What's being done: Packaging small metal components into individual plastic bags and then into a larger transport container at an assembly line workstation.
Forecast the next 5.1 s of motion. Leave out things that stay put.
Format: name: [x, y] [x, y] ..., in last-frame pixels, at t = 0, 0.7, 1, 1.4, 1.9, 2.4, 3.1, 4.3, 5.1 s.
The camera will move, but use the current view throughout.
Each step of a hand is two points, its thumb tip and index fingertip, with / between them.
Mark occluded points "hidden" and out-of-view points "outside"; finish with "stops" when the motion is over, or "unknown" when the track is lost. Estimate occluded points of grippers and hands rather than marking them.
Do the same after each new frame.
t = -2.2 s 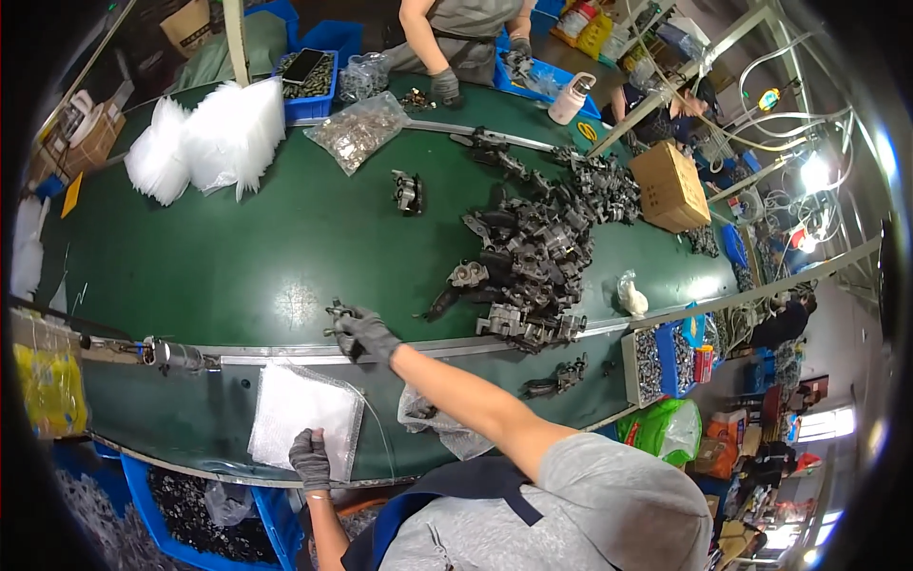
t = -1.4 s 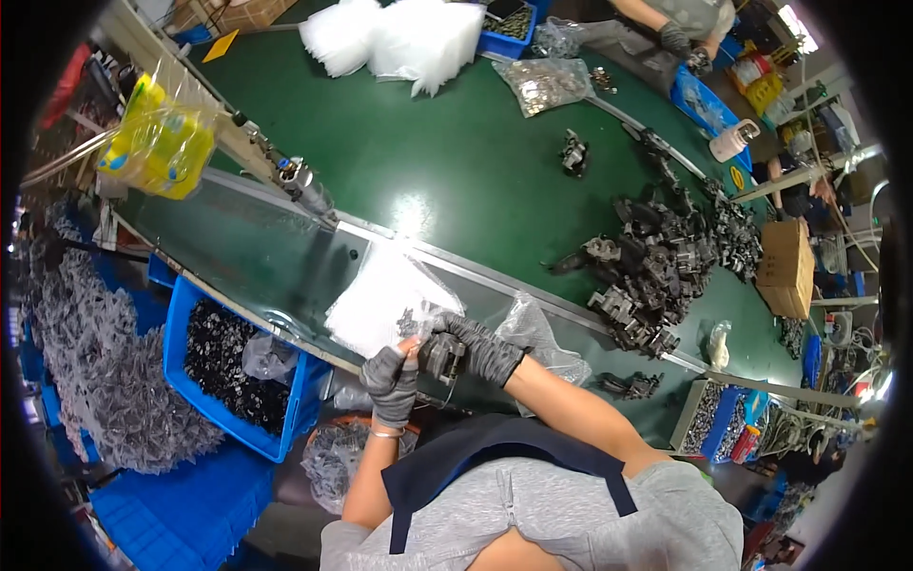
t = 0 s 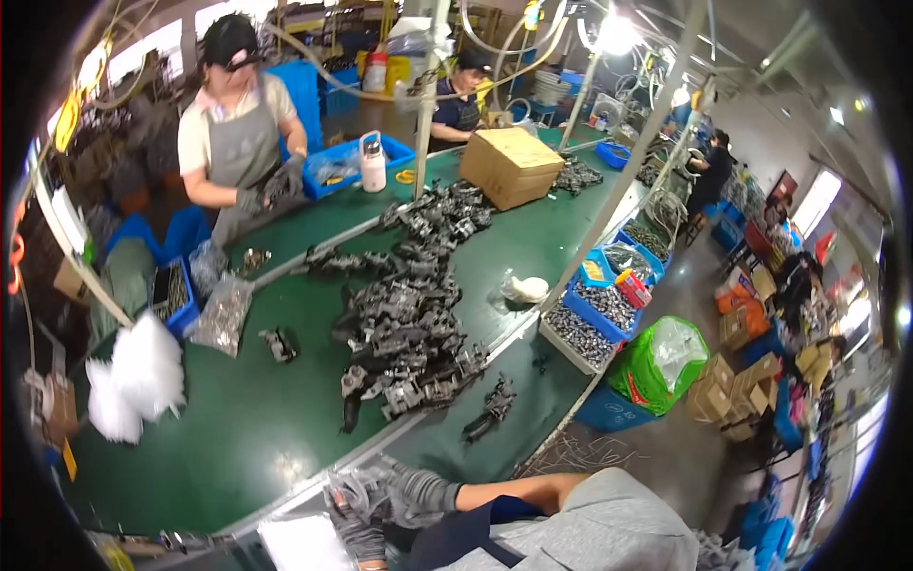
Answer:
small metal latch assembly: [365, 498] [355, 502] [378, 500] [389, 536] outside outside outside hidden hidden
clear bubble wrap pouch: [359, 495] [354, 501] [376, 498] [384, 533] outside outside outside hidden hidden
bubble-wrapped metal part: hidden [404, 526] [437, 512] [442, 552] outside outside outside hidden hidden
left hand: [373, 503]/[338, 489] [323, 539]/[308, 536] outside outside outside outside outside outside [356, 525]/[330, 521]
right hand: [406, 509]/[378, 471] [364, 503]/[348, 481] [393, 504]/[382, 488] [404, 524]/[389, 522] outside outside outside [515, 510]/[504, 506] [478, 475]/[472, 465]

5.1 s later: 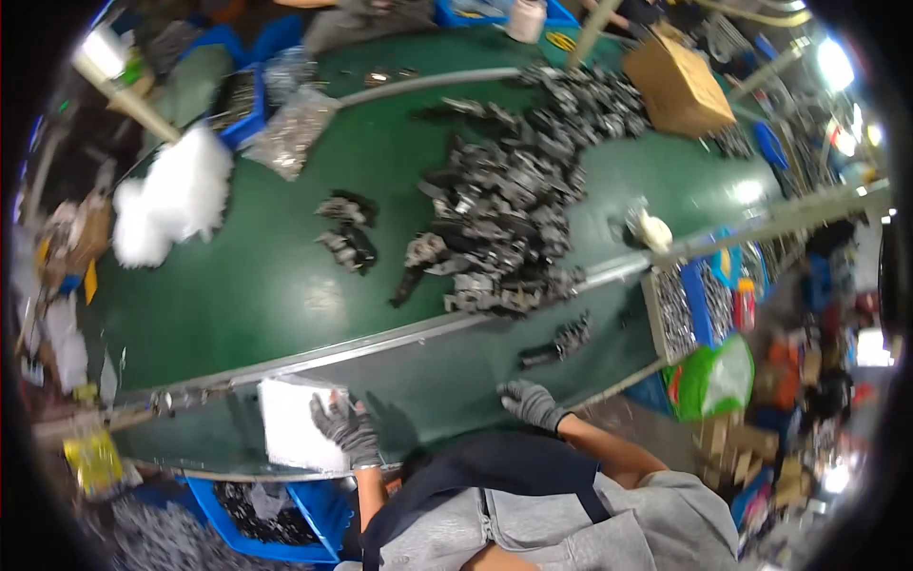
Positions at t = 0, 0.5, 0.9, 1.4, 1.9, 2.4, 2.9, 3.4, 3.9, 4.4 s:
clear bag of metal clips: [294, 133] [294, 133] [294, 133] [294, 133] [284, 135] [275, 151] [273, 155] [279, 153] [282, 150] [288, 128]
left hand: [357, 411]/[332, 400] [397, 385]/[387, 367] [368, 380]/[351, 365] [288, 250]/[263, 241] [296, 158]/[272, 139] [283, 183]/[252, 157] [283, 181]/[248, 155] [278, 175]/[247, 157] [276, 174]/[249, 155] [301, 175]/[274, 154]
right hand: [503, 402]/[501, 388] [571, 349]/[571, 318] [531, 372]/[522, 353] [420, 283]/[397, 261] [291, 166]/[288, 157] [294, 132]/[290, 123] [295, 158]/[285, 146] [288, 141]/[287, 129] [311, 164]/[299, 143] [327, 96]/[330, 84]

